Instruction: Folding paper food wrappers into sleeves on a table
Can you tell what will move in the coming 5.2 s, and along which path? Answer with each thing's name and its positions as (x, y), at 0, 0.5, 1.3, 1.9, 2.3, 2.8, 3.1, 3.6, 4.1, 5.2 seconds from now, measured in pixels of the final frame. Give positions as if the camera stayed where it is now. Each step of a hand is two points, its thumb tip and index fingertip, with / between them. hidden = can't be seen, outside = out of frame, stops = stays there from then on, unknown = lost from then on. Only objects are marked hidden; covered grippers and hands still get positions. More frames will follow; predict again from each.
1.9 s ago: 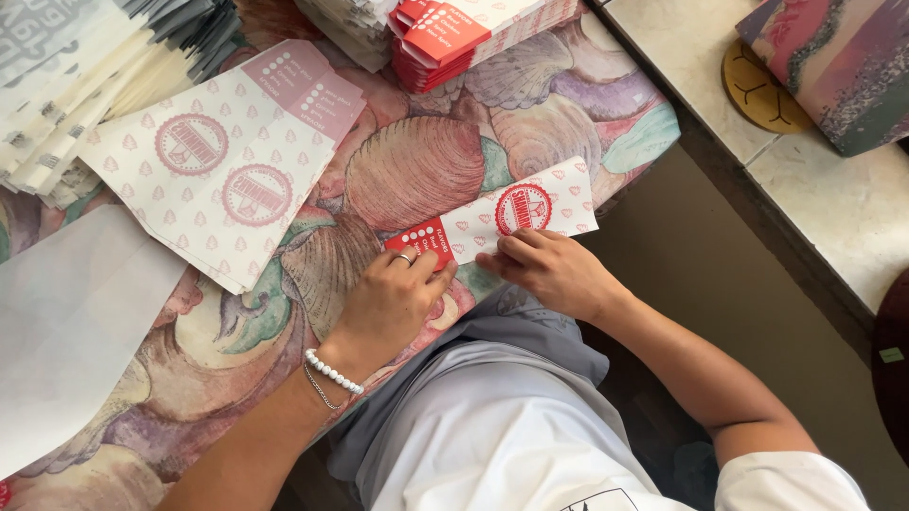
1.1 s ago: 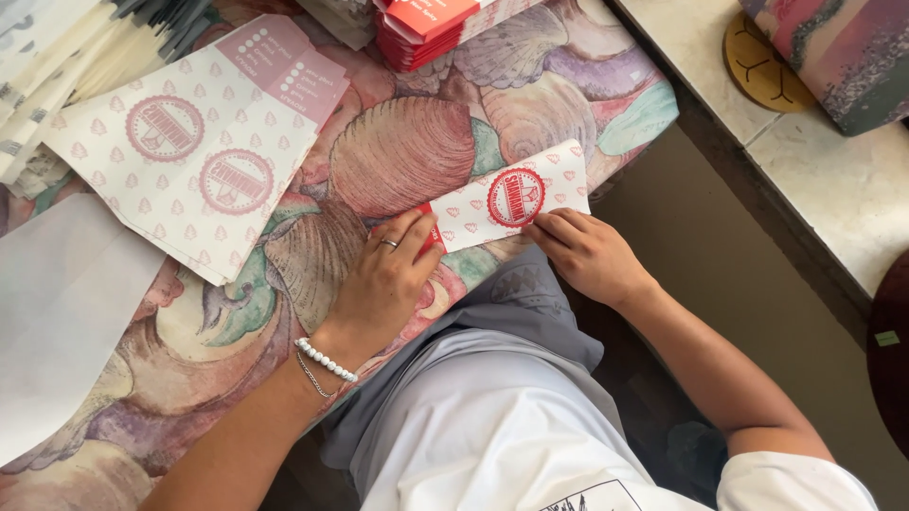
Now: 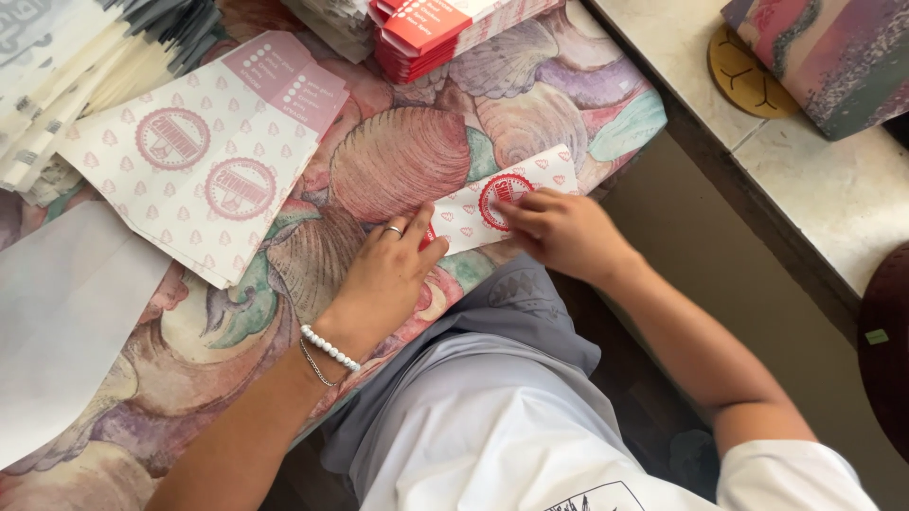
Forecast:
folded red and white paper sleeve: (479, 213) (483, 212) (470, 204) stops
left hand: (419, 262)/(438, 248) (419, 264)/(440, 250) (418, 259)/(439, 243) (419, 261)/(430, 257) (423, 255)/(431, 254) (423, 244)/(431, 237) (417, 250)/(452, 219) (423, 242)/(450, 224) (423, 238)/(456, 229) (430, 249)/(473, 224)
right hand: (510, 228)/(502, 214) (465, 209)/(462, 207) (495, 235)/(486, 232) (499, 228)/(490, 226) (533, 219)/(523, 220) (554, 214)/(540, 210) (560, 212)/(549, 207) (549, 207)/(540, 210) (539, 217)/(535, 215) (478, 191)/(458, 175)

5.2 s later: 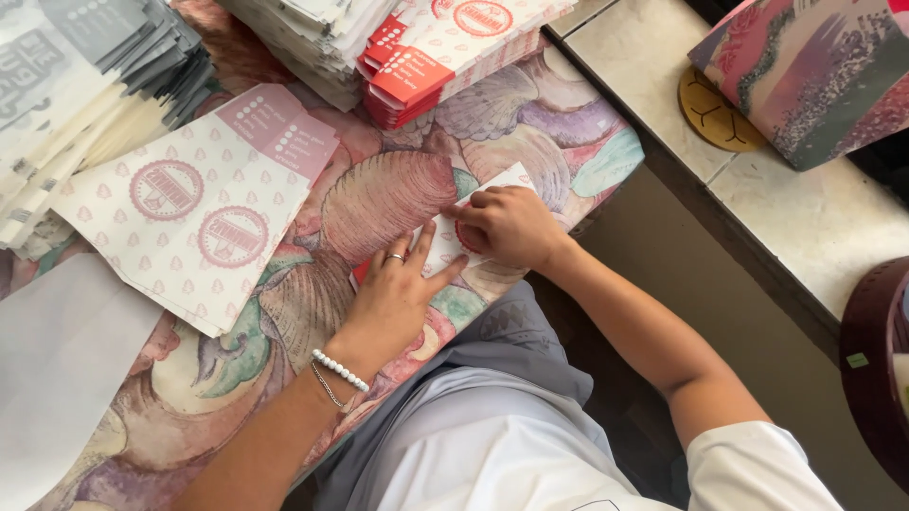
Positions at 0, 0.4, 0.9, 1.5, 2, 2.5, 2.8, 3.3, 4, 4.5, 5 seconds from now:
folded red and white paper sleeve: (454, 238) (458, 240) (455, 239) (455, 239) (450, 241) (457, 243) (461, 243) (472, 214) (449, 28) stops
left hand: (421, 287)/(462, 261) (427, 292)/(469, 264) (436, 285)/(467, 269) (391, 305)/(417, 294) (405, 291)/(422, 279) (417, 291)/(424, 278) (444, 294)/(435, 220) (438, 262)/(449, 203) (468, 78)/outside (274, 331)/(227, 254) (226, 331)/(181, 303)
right hand: (466, 228)/(446, 213) (548, 177)/(532, 169) (540, 245)/(524, 245) (532, 255)/(502, 252) (505, 240)/(469, 220) (555, 180)/(529, 167) (574, 163)/(558, 140) (580, 159)/(565, 140) (582, 156)/(562, 147) (341, 249)/(322, 218) (246, 289)/(206, 287)

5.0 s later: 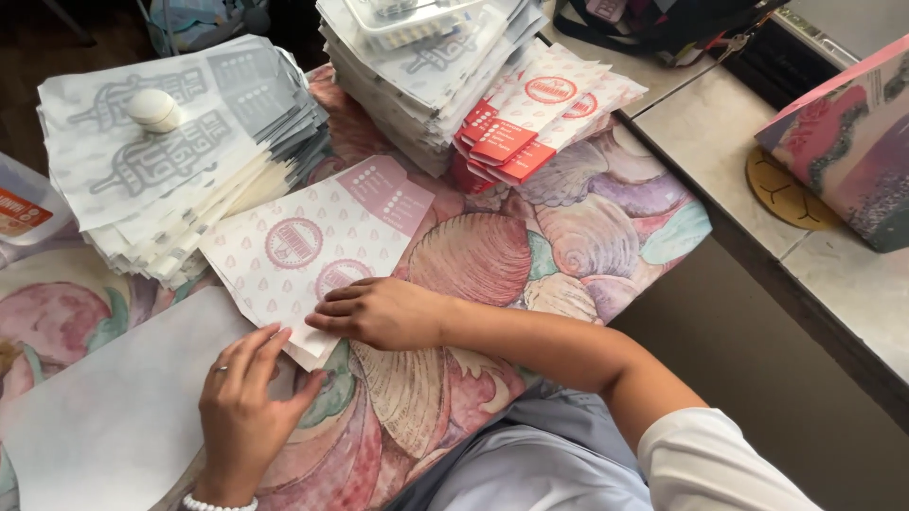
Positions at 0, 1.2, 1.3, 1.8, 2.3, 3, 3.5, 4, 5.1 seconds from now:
printed paper wrapper sheet: (324, 253) (326, 256) (325, 258) (323, 258) (319, 262) (308, 245) (262, 163) (403, 307) (525, 289)
printed paper wrapper sheet: hidden hidden hidden hidden hidden (347, 285) (367, 260) (317, 256) (317, 256)
left hand: (319, 364)/(287, 336) (305, 325)/(300, 318) (306, 325)/(302, 323) (305, 310)/(297, 313) (297, 311)/(295, 310) (297, 309)/(293, 310) (109, 147)/(123, 166) (375, 359)/(377, 356) (419, 280)/(479, 274)
right hand: (340, 327)/(306, 322) (346, 270)/(366, 266) (362, 276)/(365, 288) (332, 305)/(327, 294) (334, 310)/(324, 275) (346, 264)/(338, 255) (365, 346)/(338, 350) (481, 339)/(573, 291) (547, 351)/(530, 331)

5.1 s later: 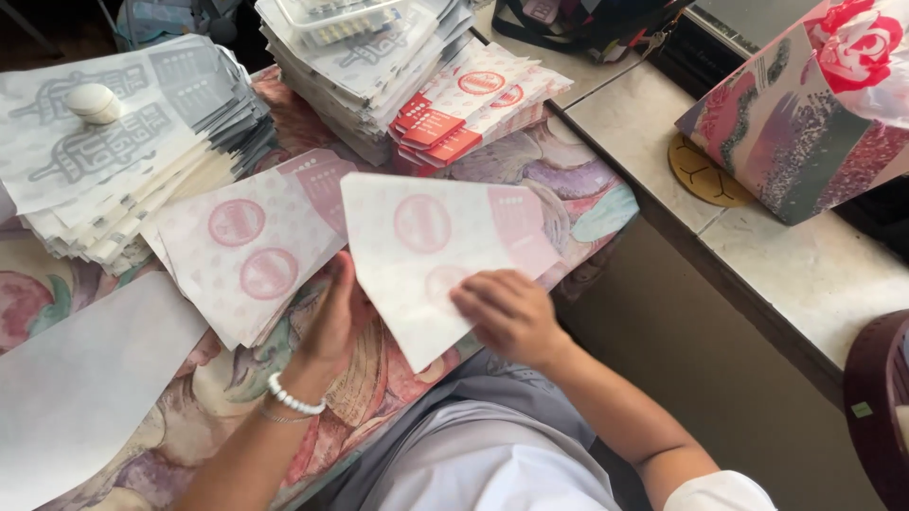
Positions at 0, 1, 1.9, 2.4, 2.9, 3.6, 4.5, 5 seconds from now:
printed paper wrapper sheet: (445, 255) (451, 248) (459, 254) (474, 281) (489, 286) (437, 241) (452, 304) (454, 304)
left hand: (336, 244)/(406, 247) (383, 270)/(381, 267) (386, 280)/(391, 279) (383, 306)/(402, 292) (396, 327)/(414, 310) (391, 266)/(400, 271) (393, 253)/(396, 255) (381, 253)/(385, 261)
right hand: (466, 312)/(453, 296) (526, 247)/(567, 195) (574, 201)/(595, 161) outside outside (471, 207)/(468, 200) (432, 252)/(425, 245) (448, 248)/(438, 246)

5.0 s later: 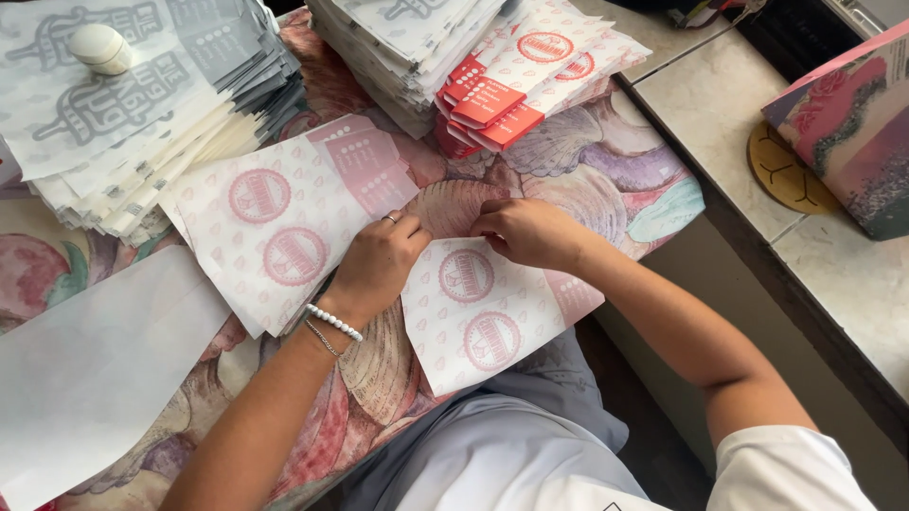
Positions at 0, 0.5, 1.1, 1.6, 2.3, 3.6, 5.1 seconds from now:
left hand: (414, 241)/(418, 250) (412, 245)/(416, 257) (413, 247)/(416, 259) (417, 268)/(432, 250) (431, 280)/(443, 247) (448, 281)/(453, 240) (496, 280)/(500, 241)
right hand: (488, 240)/(476, 237) (491, 245)/(469, 248) (490, 246)/(457, 249) (484, 247)/(456, 251) (562, 232)/(544, 228) (575, 236)/(549, 232) (566, 253)/(565, 253)

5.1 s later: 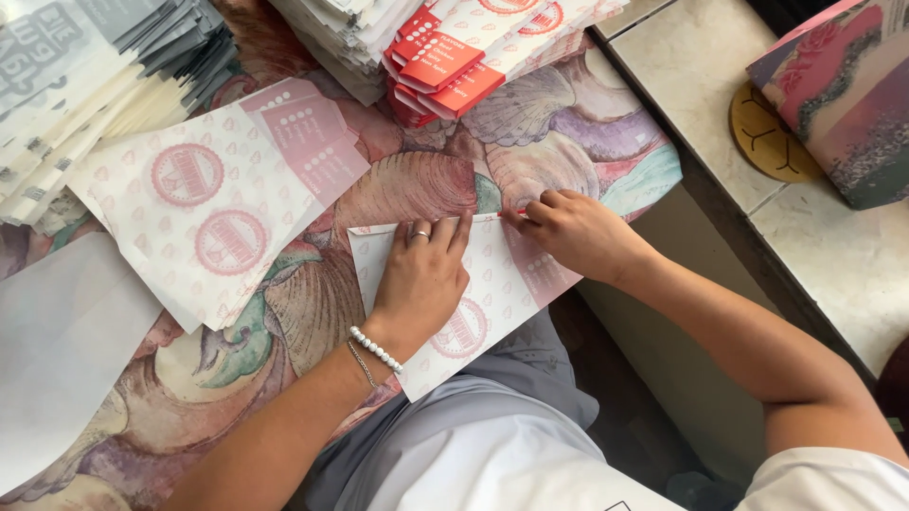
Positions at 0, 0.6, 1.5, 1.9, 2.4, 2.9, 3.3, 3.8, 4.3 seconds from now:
printed paper wrapper sheet: (457, 285) (458, 286) (455, 288) (452, 289) (454, 284) (451, 288) (453, 288) (454, 281) (483, 277)
left hand: (457, 260)/(461, 218) (464, 255)/(479, 217) (434, 272)/(414, 224) (440, 270)/(420, 222) (445, 265)/(435, 221) (452, 267)/(443, 215) (454, 270)/(441, 220) (469, 249)/(459, 203) (471, 251)/(463, 241)
right hand: (531, 229)/(530, 229) (540, 227)/(522, 227) (541, 248)/(501, 213) (526, 238)/(509, 216) (502, 238)/(490, 222) (526, 246)/(518, 233) (546, 246)/(513, 209) (545, 243)/(522, 210) (608, 221)/(655, 146)

